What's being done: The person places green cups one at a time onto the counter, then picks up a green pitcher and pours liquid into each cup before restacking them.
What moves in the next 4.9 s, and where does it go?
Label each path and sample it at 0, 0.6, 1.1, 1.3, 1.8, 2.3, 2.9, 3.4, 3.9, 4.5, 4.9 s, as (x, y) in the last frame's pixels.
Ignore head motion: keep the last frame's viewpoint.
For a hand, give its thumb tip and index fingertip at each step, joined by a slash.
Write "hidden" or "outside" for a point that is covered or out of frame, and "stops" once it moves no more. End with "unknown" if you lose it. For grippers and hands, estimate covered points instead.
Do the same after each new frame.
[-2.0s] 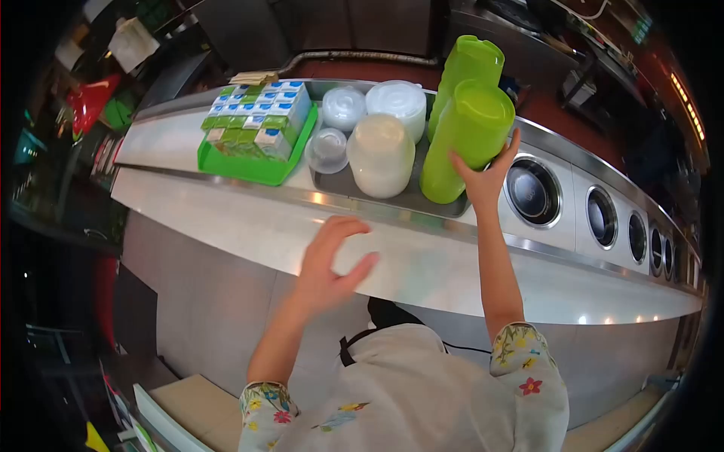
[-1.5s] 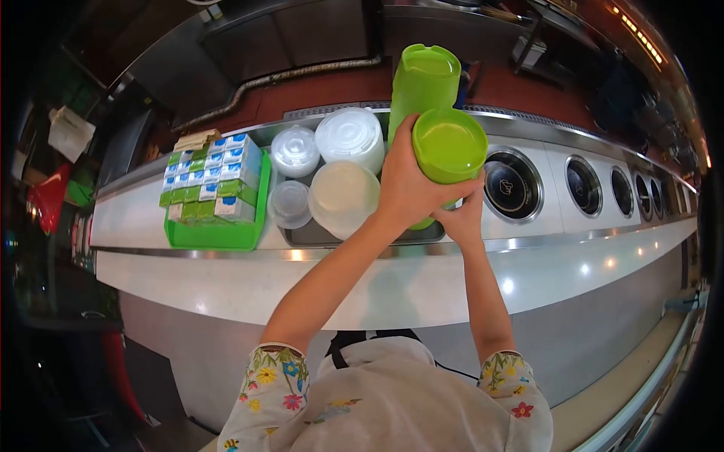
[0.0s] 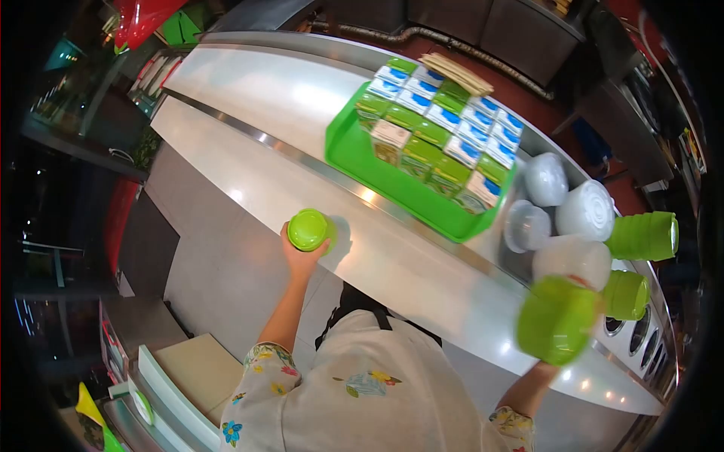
green plastic cup: (310, 231) (284, 202) stops
green plastic cup: (558, 320) (326, 225) (321, 216) stops
green plastic cup: (629, 295) (629, 295) (629, 295) (629, 295) (629, 295) (629, 295) (643, 297) (476, 308) (366, 244) (361, 241) (360, 240)
green plastic cup: (612, 294) (612, 294) (612, 294) (612, 294) (612, 294) (612, 294) (618, 294) (622, 294) (607, 323) (403, 272) (399, 265)
left hand: (327, 239)/(291, 220) (292, 213)/(270, 186) (292, 211)/(272, 182) (293, 213)/(273, 181) (284, 192)/(283, 188) (622, 319)/(646, 284) (640, 325)/(655, 273) (488, 337)/(479, 282) (381, 260)/(352, 229) (372, 259)/(346, 224) (369, 257)/(361, 231)
right hand: (526, 331)/(579, 271) (310, 241)/(341, 208) (303, 232)/(334, 200) (304, 232)/(332, 198) (460, 290)/(472, 282) (605, 305)/(636, 323) (602, 296)/(630, 302) (611, 294)/(636, 293) (605, 329)/(625, 324) (382, 284)/(422, 259) (381, 277)/(419, 254)

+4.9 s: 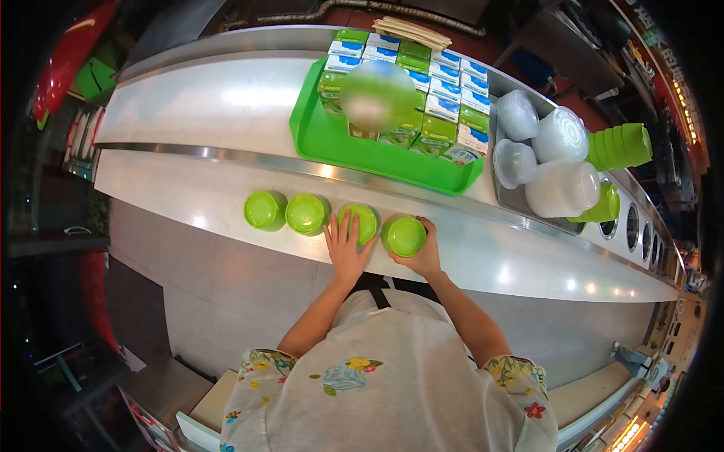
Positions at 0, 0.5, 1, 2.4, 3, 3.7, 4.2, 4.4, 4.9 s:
green plastic cup: (605, 202) (605, 202) (605, 202) (456, 244) (447, 242) stops
green plastic cup: hidden (586, 208) (586, 208) (617, 212) (486, 258) (481, 254) stops
green plastic cup: hidden hidden hidden (589, 202) (589, 202) (589, 202) (592, 202) (590, 200) (598, 272)
left hand: (373, 237)/(357, 215) (385, 230)/(370, 213) (619, 236)/(630, 207) (469, 260)/(451, 225) (456, 259)/(444, 221) (567, 276)/(574, 266) (590, 220)/(598, 189) (589, 218)/(595, 186) (591, 289)/(601, 256)
right hand: (392, 253)/(421, 218) (433, 266)/(449, 224) (585, 239)/(595, 224) (607, 219)/(627, 214) (471, 271)/(503, 247) (496, 272)/(497, 253) (581, 245)/(594, 235) (583, 235)/(601, 218) (576, 219)/(594, 192)

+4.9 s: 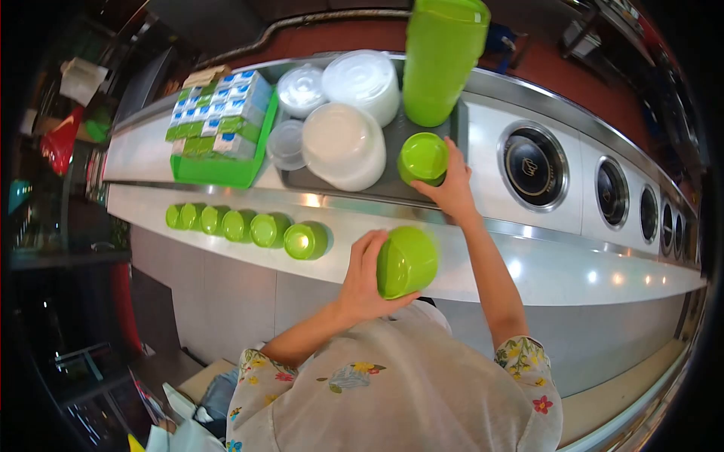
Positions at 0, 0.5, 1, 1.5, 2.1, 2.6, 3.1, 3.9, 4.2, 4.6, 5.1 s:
green plastic cup: (269, 229) (269, 229) (269, 229) (269, 229) (269, 229) (269, 229) (269, 229) (272, 229) (252, 237) (301, 239) (311, 242)
green plastic cup: (305, 240) (305, 240) (305, 240) (305, 240) (303, 240) (301, 246) (341, 252) (327, 246) (316, 243) hidden hidden
green plastic cup: (407, 261) (340, 249) (343, 249) (337, 251) hidden hidden hidden hidden hidden hidden hidden
green plastic cup: (423, 159) (424, 155) (384, 266) (384, 260) (334, 257) (341, 253) hidden hidden hidden hidden hidden
left hand: (414, 290)/(384, 234) (353, 267)/(346, 230) (353, 271)/(350, 234) (315, 266)/(304, 226) (311, 257)/(306, 222) (306, 266)/(303, 225) (345, 271)/(351, 234) (280, 245)/(277, 212) (259, 257)/(254, 219) (308, 258)/(316, 227) (256, 245)/(246, 204)
right hand: (414, 184)/(448, 139) (408, 178)/(443, 137) (370, 283)/(409, 257) (369, 269)/(406, 252) (322, 272)/(356, 246) (329, 269)/(353, 236) (335, 284)/(362, 239) (309, 263)/(346, 233) (298, 260)/(333, 228) (304, 267)/(340, 231) (294, 263)/(329, 223)

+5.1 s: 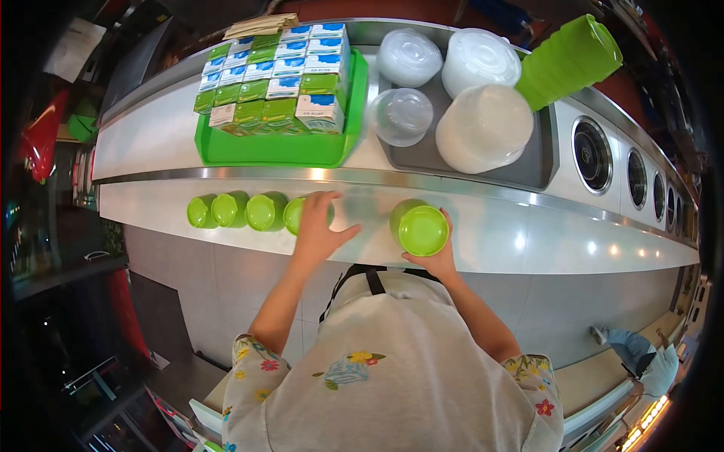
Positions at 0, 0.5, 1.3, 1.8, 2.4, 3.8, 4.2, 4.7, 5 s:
green plastic cup: (231, 209) (231, 209) (231, 209) (231, 209) (231, 209) (231, 209) (236, 208) (245, 216) (280, 218)
green plastic cup: (266, 211) (266, 211) (266, 211) (266, 211) (220, 215) (292, 220) (291, 220) hidden hidden
green plastic cup: (304, 215) (312, 216) (378, 224) (366, 221) (318, 218) hidden hidden hidden hidden
green plastic cup: (422, 229) (385, 224) hidden hidden hidden hidden hidden hidden hidden
left hand: (357, 240)/(339, 189) (320, 237)/(319, 199) (389, 252)/(401, 198) (281, 223)/(255, 190) (230, 236)/(204, 188) (245, 212)/(225, 190) (246, 218)/(230, 191) (258, 244)/(242, 179) (295, 246)/(298, 197)
right hand: (403, 255)/(441, 207) (367, 252)/(404, 200) (371, 257)/(397, 201) (353, 245)/(378, 197) (300, 243)/(324, 198) (277, 256)/(312, 191) (278, 255)/(310, 192) (282, 254)/(315, 191) (291, 248)/(310, 191)

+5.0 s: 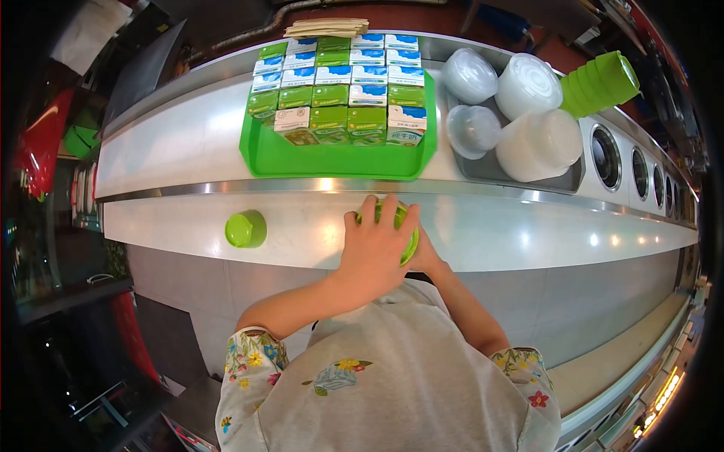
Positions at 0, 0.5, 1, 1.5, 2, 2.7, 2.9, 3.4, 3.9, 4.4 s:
green plastic cup: (246, 228) (246, 228) (247, 226) (266, 242) (393, 237) (390, 237) (387, 234) (456, 247) (558, 244) (569, 244)
green plastic cup: (387, 232) (399, 231) (402, 230) (395, 233) hidden hidden hidden hidden hidden hidden
left hand: (403, 259)/(415, 209) (303, 242)/(249, 201) (262, 228)/(229, 212) (280, 254)/(246, 209) (402, 268)/(423, 201) (398, 276)/(371, 195) (392, 274)/(369, 192) (486, 282)/(465, 208) (589, 265)/(589, 215) (596, 266)/(602, 211)
right hand: (382, 262)/(393, 203) (381, 261)/(385, 218) (379, 263)/(386, 225) (378, 260)/(385, 216) (376, 253)/(384, 202) (376, 245)/(383, 211) (376, 237)/(388, 209) (437, 249)/(448, 216) (528, 249)/(530, 226) (539, 233)/(543, 215)

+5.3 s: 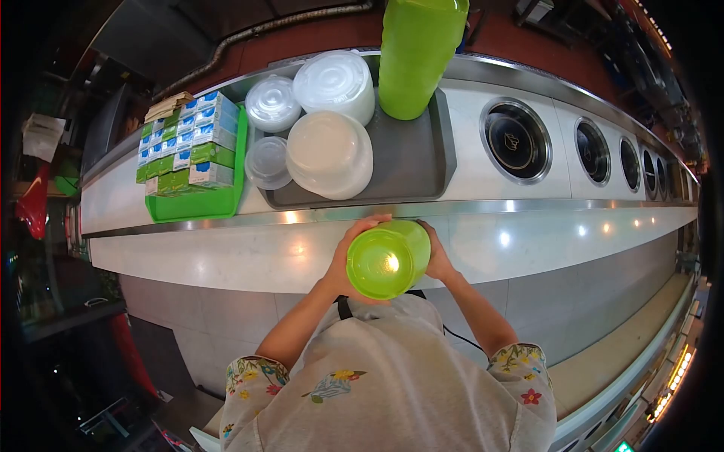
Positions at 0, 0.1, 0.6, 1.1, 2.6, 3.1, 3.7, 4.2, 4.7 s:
green plastic cup: (381, 263) (385, 262) (404, 260) (433, 267) (434, 98) (431, 93) stops
green plastic cup: (429, 11) (429, 11) (429, 11) (429, 11) (429, 11) (429, 11) (428, 7) outside (193, 183)
left hand: (385, 303)/(376, 224) (388, 303)/(379, 221) (402, 296)/(400, 215) (420, 316)/(432, 210) (412, 140)/(417, 40) (414, 160)/(417, 53) (441, 28)/outside outside (197, 203)/(152, 181)
right hand: (403, 263)/(418, 221) (401, 262)/(417, 220) (403, 263)/(416, 225) (406, 277)/(419, 240) (397, 176)/(406, 154) (434, 175)/(437, 164) (427, 61)/(451, 7) (413, 56)/(437, 2) (415, 32)/outside

